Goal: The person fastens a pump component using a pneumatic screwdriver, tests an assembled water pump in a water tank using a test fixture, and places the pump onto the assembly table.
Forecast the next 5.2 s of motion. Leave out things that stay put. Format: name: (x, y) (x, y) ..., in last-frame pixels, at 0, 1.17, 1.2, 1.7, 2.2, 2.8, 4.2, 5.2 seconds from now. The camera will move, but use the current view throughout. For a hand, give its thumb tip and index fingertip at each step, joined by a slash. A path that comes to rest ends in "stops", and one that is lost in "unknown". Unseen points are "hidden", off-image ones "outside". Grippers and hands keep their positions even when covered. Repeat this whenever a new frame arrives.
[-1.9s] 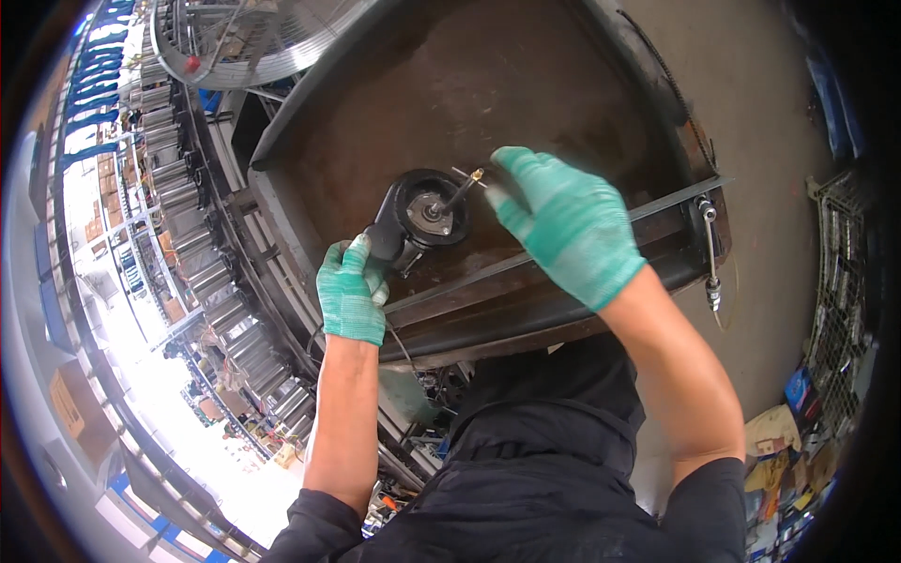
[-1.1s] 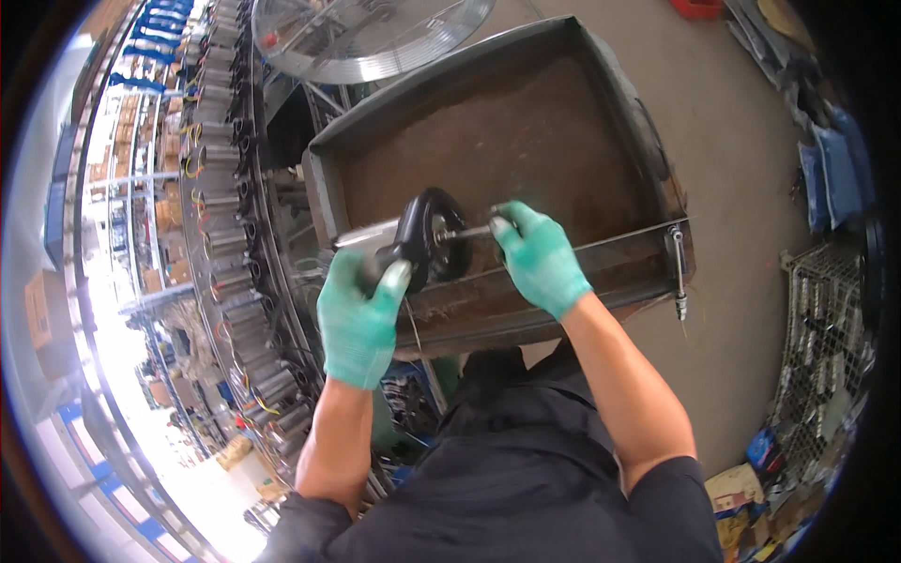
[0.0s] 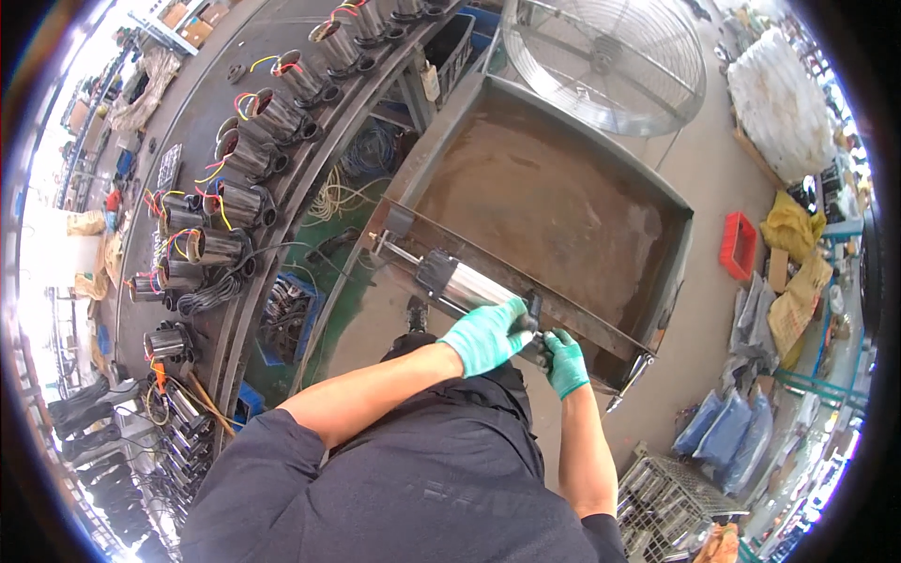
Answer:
black and silver water pump: (476, 293) (501, 290) (500, 290) (496, 293) (502, 297) (520, 286) (481, 292) (527, 319)
metal T-handle tool: hidden hidden hidden hidden hidden hidden (577, 351) (450, 291)
left hand: (525, 333)/(518, 320) (412, 229)/(407, 236) (415, 225)/(407, 238) (405, 238)/(395, 248) (410, 231)/(407, 236) (427, 220)/(430, 236) (358, 228)/(353, 231) (434, 295)/(435, 295)
right hand: (548, 332)/(544, 330) (547, 336)/(551, 337) (544, 339)/(551, 336) (560, 324)/(552, 337) (567, 335)/(565, 329) (559, 319)/(553, 312) (584, 364)/(586, 353) (573, 343)/(583, 328)

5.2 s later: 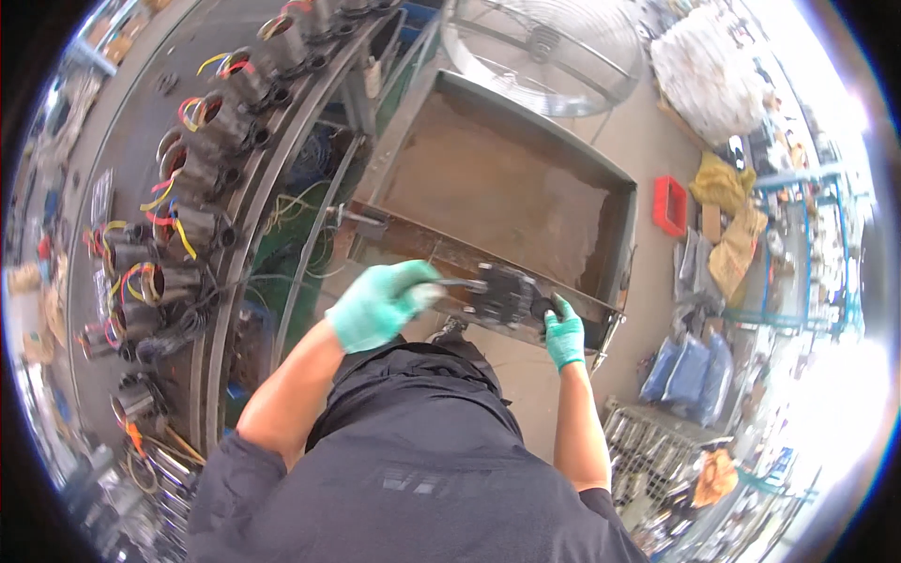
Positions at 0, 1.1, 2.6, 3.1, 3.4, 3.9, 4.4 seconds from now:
black and silver water pump: (510, 298) (535, 274) (180, 457) (175, 478) (177, 471) (180, 484) (189, 498)
left hand: (441, 291)/(437, 291) (498, 280)/(485, 276) (310, 475)/(313, 466) (442, 458)/(442, 451) (434, 460)/(433, 453) (430, 459)/(431, 451) (446, 444)/(445, 436)
right hand: (545, 314)/(551, 299) (568, 272)/(562, 246) (168, 438)/(175, 438) (174, 455)/(169, 476) (178, 453)/(171, 465) (182, 473)/(172, 484) (187, 488)/(180, 500)

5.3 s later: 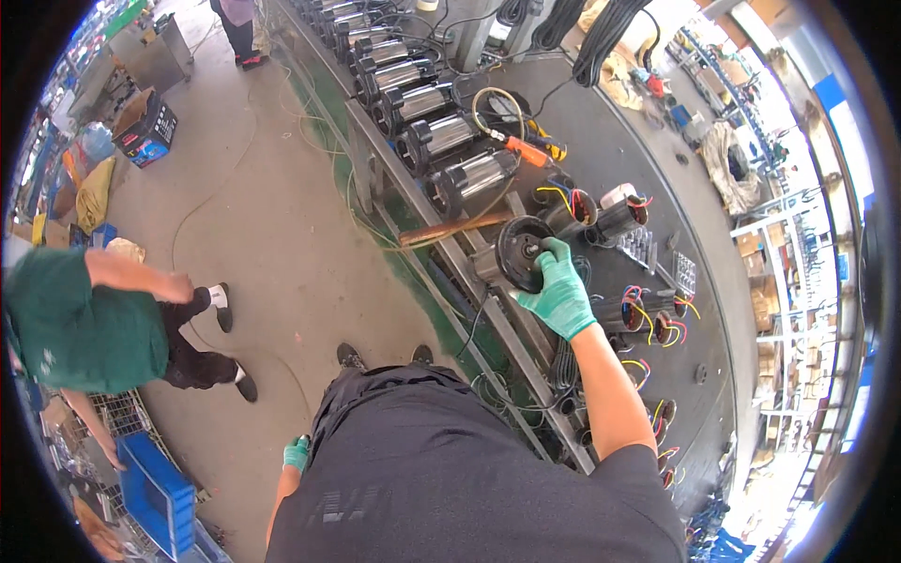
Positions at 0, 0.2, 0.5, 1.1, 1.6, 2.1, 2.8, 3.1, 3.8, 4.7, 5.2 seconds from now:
black and silver water pump: (515, 255) (515, 260) (503, 242) (497, 237) (511, 249) (511, 247) (509, 251) (508, 249) (511, 250) hidden hidden
left hand: (305, 435)/(307, 437) (304, 426)/(307, 427) (296, 411)/(300, 410) (298, 425)/(301, 425) (305, 410)/(310, 411) (303, 411)/(310, 412) (305, 419)/(311, 419) (302, 417)/(307, 418) (301, 416)/(308, 417) (315, 428)/(323, 429) (348, 462)/(357, 463)
right hand: (517, 293)/(538, 257) (516, 296)/(538, 260) (492, 269)/(524, 239) (492, 264)/(518, 232) (508, 279)/(528, 236) (520, 299)/(516, 244) (507, 293)/(516, 238) (507, 292)/(523, 238) (504, 289)/(530, 241) (417, 251)/(425, 209) (361, 264)/(357, 226)

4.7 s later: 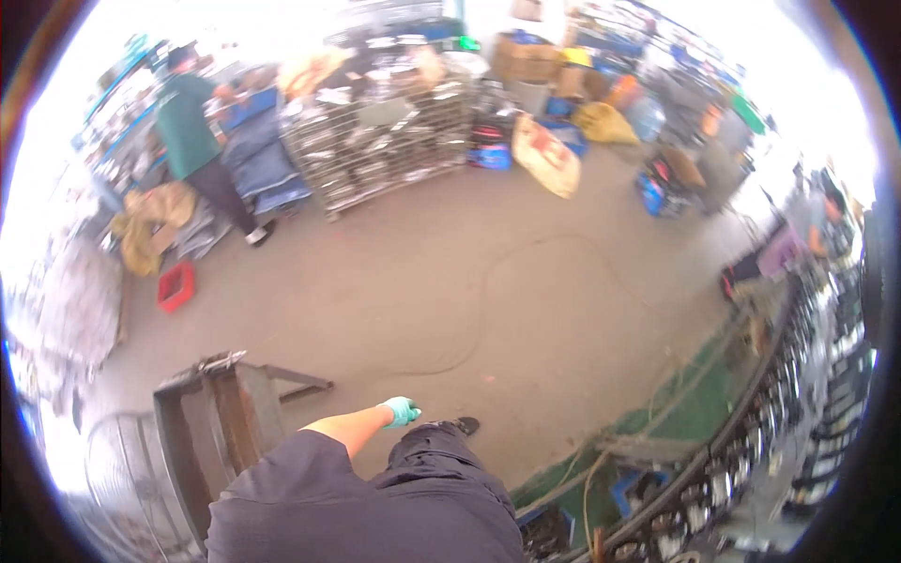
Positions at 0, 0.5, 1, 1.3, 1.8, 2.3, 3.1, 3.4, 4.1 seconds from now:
metal T-handle tool: hidden (376, 424) (364, 435) (363, 440) hidden hidden (342, 425) hidden hidden
left hand: (421, 412)/(416, 415) (378, 432)/(374, 437) (356, 446)/(353, 447) (355, 439)/(352, 440) (320, 426)/(324, 429) (319, 405)/(321, 404) (334, 424)/(339, 426) (326, 426)/(332, 427) (311, 444)/(315, 446)
right hand: outside (618, 532)/(642, 522) outside (657, 557)/(680, 551) outside outside (527, 495)/(541, 494) (500, 509)/(511, 513) (507, 423)/(515, 427)

